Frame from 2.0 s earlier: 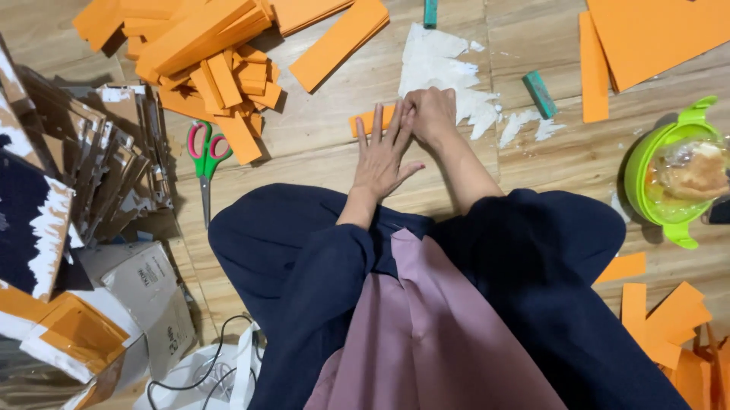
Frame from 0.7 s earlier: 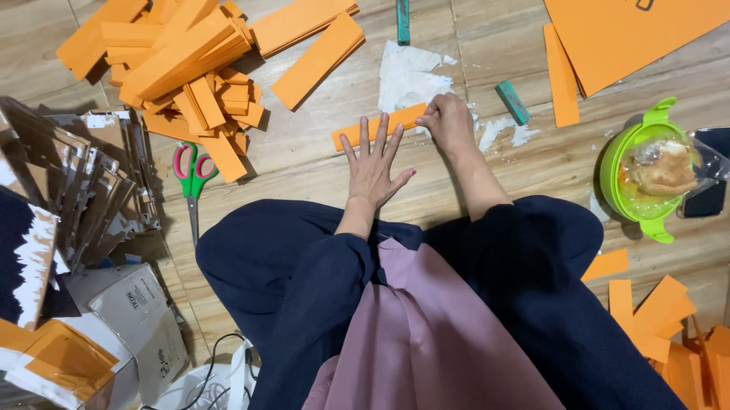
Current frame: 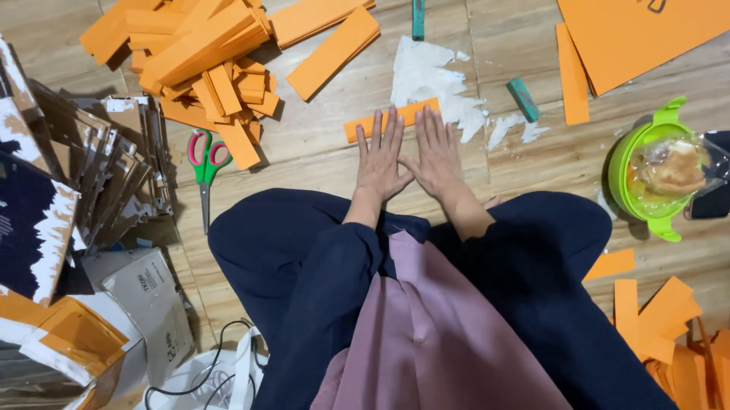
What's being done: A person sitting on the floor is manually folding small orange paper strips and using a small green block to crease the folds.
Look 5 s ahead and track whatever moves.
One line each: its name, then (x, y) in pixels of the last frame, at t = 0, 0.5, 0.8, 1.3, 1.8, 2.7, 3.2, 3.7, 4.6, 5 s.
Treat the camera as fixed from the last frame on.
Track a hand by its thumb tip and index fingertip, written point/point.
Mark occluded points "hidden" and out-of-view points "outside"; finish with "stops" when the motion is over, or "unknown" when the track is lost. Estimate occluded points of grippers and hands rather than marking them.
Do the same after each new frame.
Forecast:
orange paper strip: (392, 121) (394, 122) (386, 117) (388, 108) (391, 108) (390, 102) (393, 111) (393, 106) stops
small green block: (524, 99) (524, 99) (524, 99) (524, 99) (453, 106) (403, 77) (427, 174) (407, 83) (420, 126) (425, 153)
left hand: (413, 167)/(403, 118) (365, 144)/(361, 125) (340, 108)/(341, 108) (404, 128)/(401, 92) (401, 149)/(393, 85) (398, 152)/(385, 78) (398, 156)/(388, 84) (399, 156)/(385, 82) (400, 152)/(386, 80) (400, 149)/(388, 76)
right hand: (398, 160)/(419, 114) (403, 155)/(419, 116) (411, 123)/(414, 120) (400, 146)/(410, 142) (451, 109)/(440, 100) (397, 79)/(401, 75) (421, 178)/(425, 173) (402, 83)/(400, 75) (411, 131)/(418, 124) (419, 150)/(420, 149)

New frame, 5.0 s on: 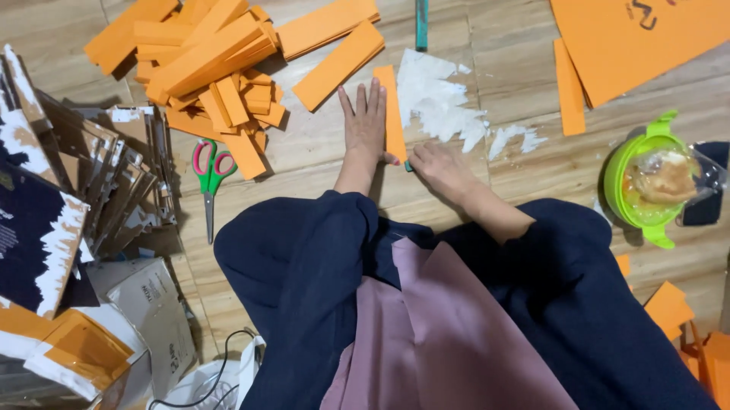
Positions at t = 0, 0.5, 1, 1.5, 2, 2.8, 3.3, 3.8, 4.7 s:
orange paper strip: (390, 115) (369, 141) (198, 39) stops
orange paper strip: (338, 65) (338, 65) (338, 65) (338, 65) (337, 60) (333, 58) (330, 57) (387, 134) (392, 139)
small green block: (422, 166) (505, 123) (513, 137) stops
left hand: (396, 161)/(383, 89) (388, 134)/(386, 127) (265, 66)/(274, 24) (319, 93)/(316, 82) (318, 91)/(315, 81) (312, 89)/(311, 77) (311, 88)/(311, 76) (370, 152)/(370, 148) (366, 158)/(374, 149)
right hand: (415, 163)/(417, 161) (495, 122)/(507, 116) (446, 130)/(463, 100) (404, 148)/(424, 103) (405, 149)/(423, 104) (407, 150)/(423, 106) (407, 149)/(423, 106) (424, 121)/(421, 122) (443, 104)/(425, 124)

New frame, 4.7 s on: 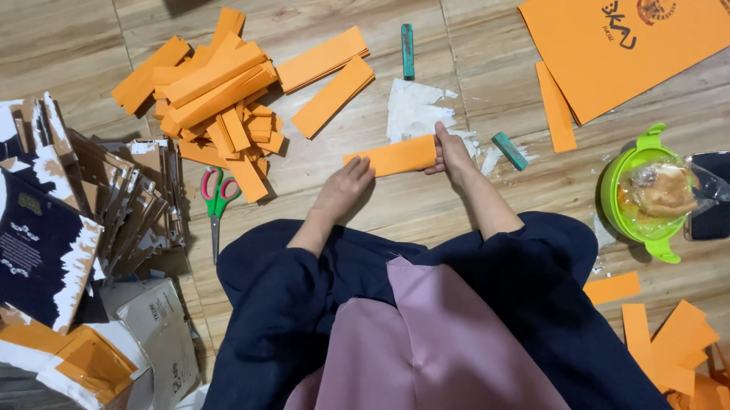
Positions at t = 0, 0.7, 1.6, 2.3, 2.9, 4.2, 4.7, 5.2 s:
orange paper strip: (390, 158) (387, 144) (392, 154) (395, 144) stops
left hand: (369, 178)/(375, 169) (360, 156)/(347, 130) (356, 150)/(358, 147) (360, 159)/(357, 163) (369, 166)/(365, 168) (415, 187)/(402, 147) (418, 189)/(410, 148) (420, 188)/(410, 147)
right hand: (440, 125)/(426, 145) (415, 145)/(412, 133) (392, 153)/(393, 151) (388, 149)/(399, 153) (391, 155)/(398, 157) (402, 149)/(404, 150) (422, 149)/(426, 145) (431, 145)/(432, 141)

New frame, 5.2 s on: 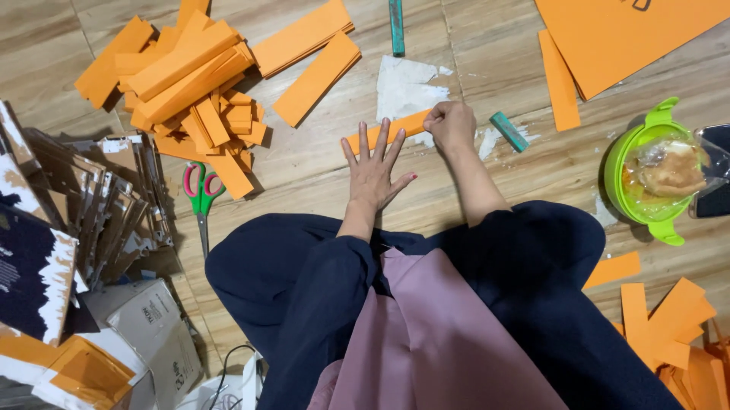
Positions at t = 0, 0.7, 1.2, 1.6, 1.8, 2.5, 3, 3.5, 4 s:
orange paper strip: (389, 132) (384, 134) (388, 136) (387, 132) (388, 134) (378, 109) (386, 127) stops
small green block: (509, 131) (509, 131) (509, 131) (509, 131) (509, 131) (509, 131) (509, 131) (427, 140) (402, 105)
left hand: (416, 175)/(405, 131) (423, 175)/(410, 131) (411, 172)/(409, 132) (407, 181)/(388, 136) (386, 184)/(359, 148) (355, 105)/(341, 66) (399, 144)/(396, 108) (400, 161)/(390, 99) (398, 165)/(381, 98)
right hand: (426, 127)/(428, 122) (431, 128)/(430, 122) (386, 165)/(403, 130) (392, 170)/(419, 126) (398, 168)/(426, 125) (410, 149)/(407, 149) (416, 155)/(422, 150) (421, 147)/(425, 134) (403, 108)/(399, 99)

